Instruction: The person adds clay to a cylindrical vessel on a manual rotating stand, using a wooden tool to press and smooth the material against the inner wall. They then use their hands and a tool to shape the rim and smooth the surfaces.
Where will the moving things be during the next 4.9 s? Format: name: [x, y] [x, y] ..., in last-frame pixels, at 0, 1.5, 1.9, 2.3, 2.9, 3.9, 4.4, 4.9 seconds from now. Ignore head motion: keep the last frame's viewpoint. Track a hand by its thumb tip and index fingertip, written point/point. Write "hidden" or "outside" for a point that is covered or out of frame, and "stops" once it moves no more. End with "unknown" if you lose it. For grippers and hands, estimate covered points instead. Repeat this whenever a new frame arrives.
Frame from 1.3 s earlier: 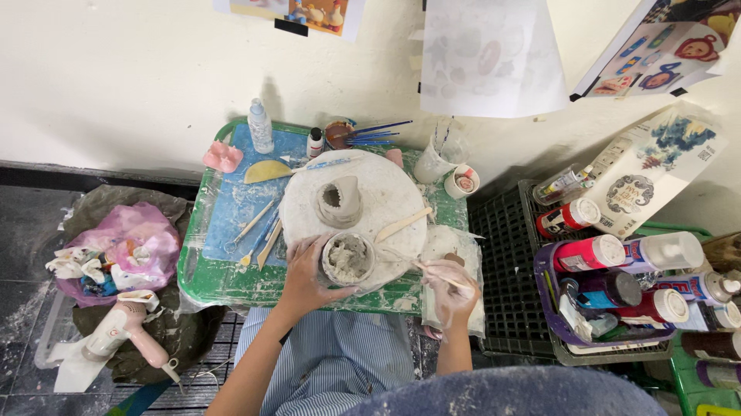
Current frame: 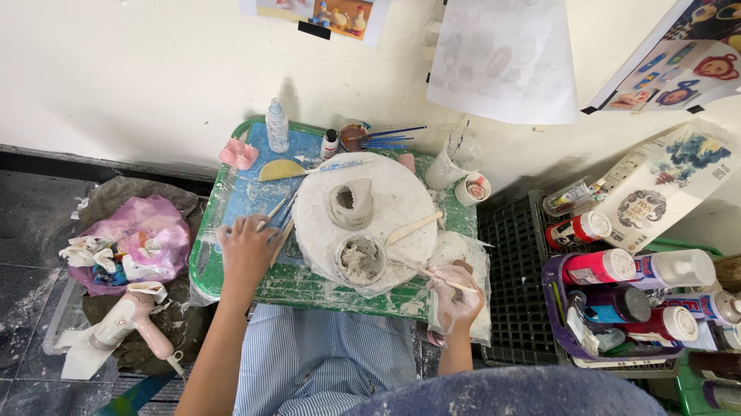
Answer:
clay-covered cylindrical jar: [360, 260] [360, 260] [357, 260] [305, 248] [313, 253] [315, 255] stops
wooden spatula modeling tool: [435, 275] [406, 239] [411, 248] [374, 259] [370, 254] [376, 254] [363, 230] [360, 217]
blue clay-speckled sculpting tool: [276, 211] [372, 226] [379, 223] [359, 222] [355, 220] [355, 218] [346, 202] [341, 193]
left hand: [280, 238]/[274, 236] [349, 235]/[341, 210] [371, 287]/[340, 235] [329, 267]/[279, 224] [333, 279]/[290, 232] [334, 280]/[296, 232] stops
right hand: [436, 276]/[438, 272] [397, 243]/[399, 231] [393, 247]/[393, 243] [366, 253]/[373, 248] [362, 249]/[370, 245] [365, 247]/[370, 242] [351, 227]/[360, 230] [349, 214]/[364, 216]

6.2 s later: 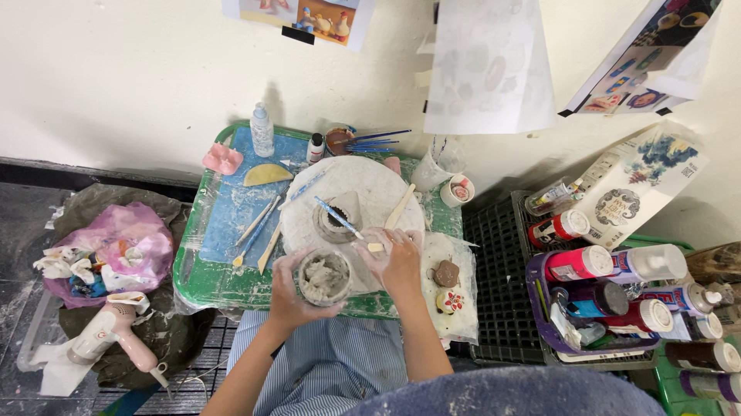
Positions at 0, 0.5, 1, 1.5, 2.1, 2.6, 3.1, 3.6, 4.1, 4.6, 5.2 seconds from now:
clay-covered cylindrical jar: [324, 277] [328, 276] [335, 274] [355, 273] [358, 273] [355, 275] [356, 275] [347, 277] stops
wooden spatula modeling tool: [376, 247] [398, 276] [405, 217] [459, 274] [402, 235] [363, 246] [392, 245] [355, 275] [374, 295] [414, 287] [418, 279]
blue clay-speckled sculpting tool: [338, 217] [347, 231] [381, 195] stops
left hand: [340, 302]/[307, 253] [342, 301]/[311, 251] [350, 299]/[321, 250] [367, 300]/[339, 250] [367, 304]/[338, 250] [366, 305]/[339, 252] [362, 306]/[338, 252] [360, 306]/[335, 252] stops
right hand: [358, 246]/[366, 233] [380, 253]/[389, 247] [402, 223]/[407, 213] [474, 261]/[453, 260] [401, 232]/[395, 233] [357, 253]/[353, 245] [387, 250]/[381, 247] [360, 287]/[351, 278] [364, 299]/[360, 298] [409, 283]/[401, 286] [422, 276]/[413, 278]

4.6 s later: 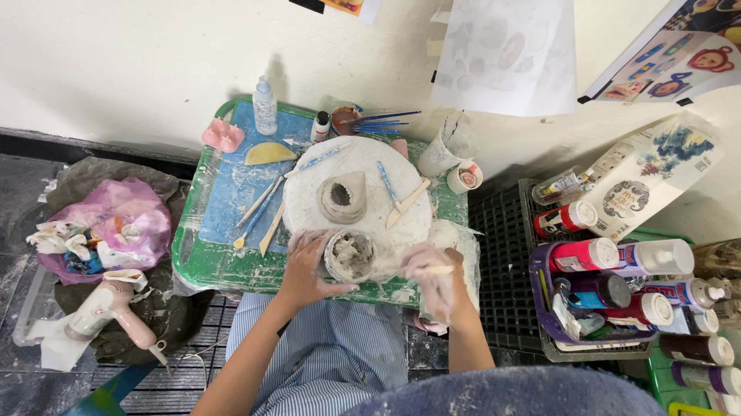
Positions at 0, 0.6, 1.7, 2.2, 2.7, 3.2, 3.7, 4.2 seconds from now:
clay-covered cylindrical jar: [350, 257] [350, 255] [352, 248] [362, 253] [372, 252] [374, 249] [367, 249] [366, 248]
wooden spatula modeling tool: [419, 270] [421, 263] [419, 283] [431, 283] [436, 280] [434, 299] [436, 259] [424, 291]
left hand: [356, 289]/[335, 229] [357, 289]/[336, 229] [348, 280]/[328, 229] [355, 286]/[339, 233] [367, 284]/[347, 235] [370, 281]/[347, 235] [358, 280]/[343, 231] [355, 279]/[343, 230]
right hand: [414, 266]/[405, 269] [426, 260]/[416, 261] [427, 287]/[418, 282] [448, 289]/[433, 281] [454, 288]/[440, 283] [455, 311]/[434, 299] [449, 265]/[437, 261] [444, 296]/[430, 292]

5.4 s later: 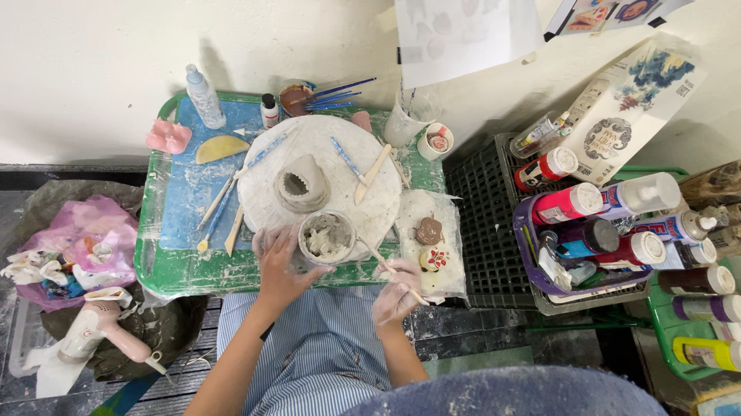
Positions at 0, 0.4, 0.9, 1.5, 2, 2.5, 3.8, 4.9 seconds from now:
clay-covered cylindrical jar: [328, 238] [328, 232] [333, 234] [341, 239] [337, 243] [333, 242] [221, 255] [277, 243]
wooden spatula modeling tool: [391, 272] [409, 279] [393, 287] [396, 246] [367, 232] [401, 228] [380, 224] [351, 248]
left hand: [333, 271]/[300, 220] [334, 266]/[300, 215] [346, 259]/[306, 224] [348, 270]/[311, 230] [349, 274]/[314, 228] [337, 276]/[309, 225] [254, 272]/[211, 233] [300, 272]/[261, 223]
right hand: [404, 284]/[395, 277] [415, 281]/[403, 276] [402, 296]/[392, 290] [410, 250]/[401, 242] [367, 230]/[361, 227] [401, 222]/[393, 219] [390, 224]/[383, 218] [376, 249]/[369, 251]

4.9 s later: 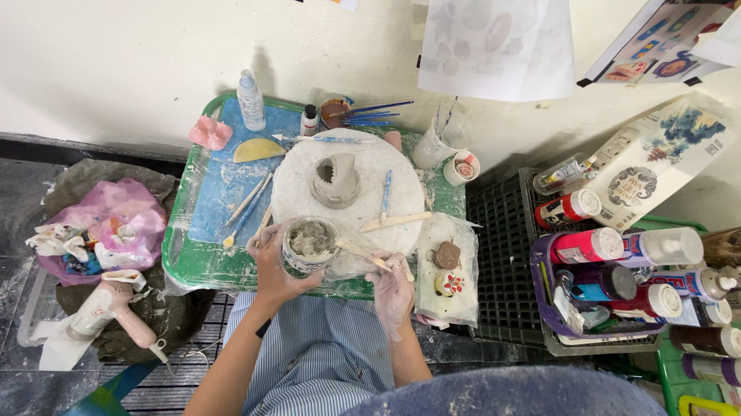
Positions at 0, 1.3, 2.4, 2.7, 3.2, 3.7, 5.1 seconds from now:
clay-covered cylindrical jar: [310, 244] [314, 217] [314, 217] [314, 217] [314, 217] [309, 217] [374, 235]
wooden spatula modeling tool: [373, 259] [352, 251] [339, 254] [341, 253] [369, 234] [418, 205] [407, 174]
left hand: [322, 275]/[293, 224] [347, 250]/[344, 241] [320, 234]/[319, 244] [315, 229]/[311, 232] [308, 232]/[297, 203] [298, 234]/[278, 193] [357, 290]/[367, 262]
right hand: [397, 263]/[390, 264] [360, 248]/[357, 249] [355, 271]/[355, 271] [357, 274]/[357, 274] [382, 262]/[378, 253] [415, 229]/[411, 221] [369, 269]/[364, 259]

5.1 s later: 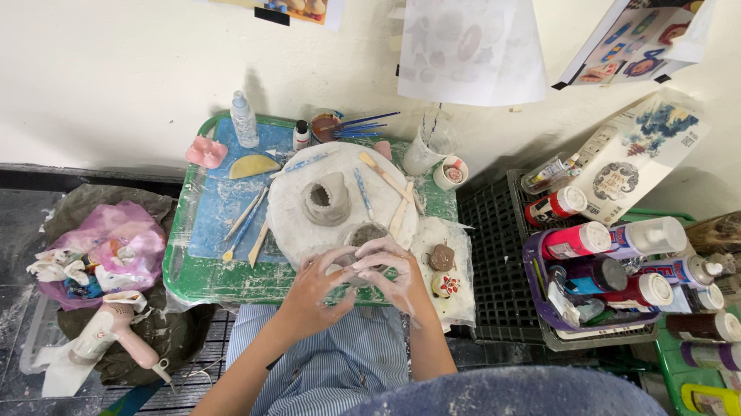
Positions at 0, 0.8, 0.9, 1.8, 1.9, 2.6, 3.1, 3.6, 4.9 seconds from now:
clay-covered cylindrical jar: [367, 242] [372, 251] [375, 251] [358, 252] [357, 252] [357, 252] [357, 252] [355, 254] [346, 254]
left hand: [352, 296]/[361, 268] [367, 286]/[338, 233] [366, 284]/[338, 233] [354, 285]/[337, 231] [350, 279]/[326, 227] [350, 296]/[331, 228] [327, 263]/[317, 233] [371, 284]/[335, 229] [354, 288]/[321, 224]
right hand: [364, 275]/[358, 265] [403, 276]/[399, 242] [403, 276]/[402, 242] [386, 270]/[394, 248] [389, 268]/[399, 246] [351, 303]/[353, 290] [377, 291]/[381, 276] [379, 268]/[382, 236] [381, 238]/[369, 221]

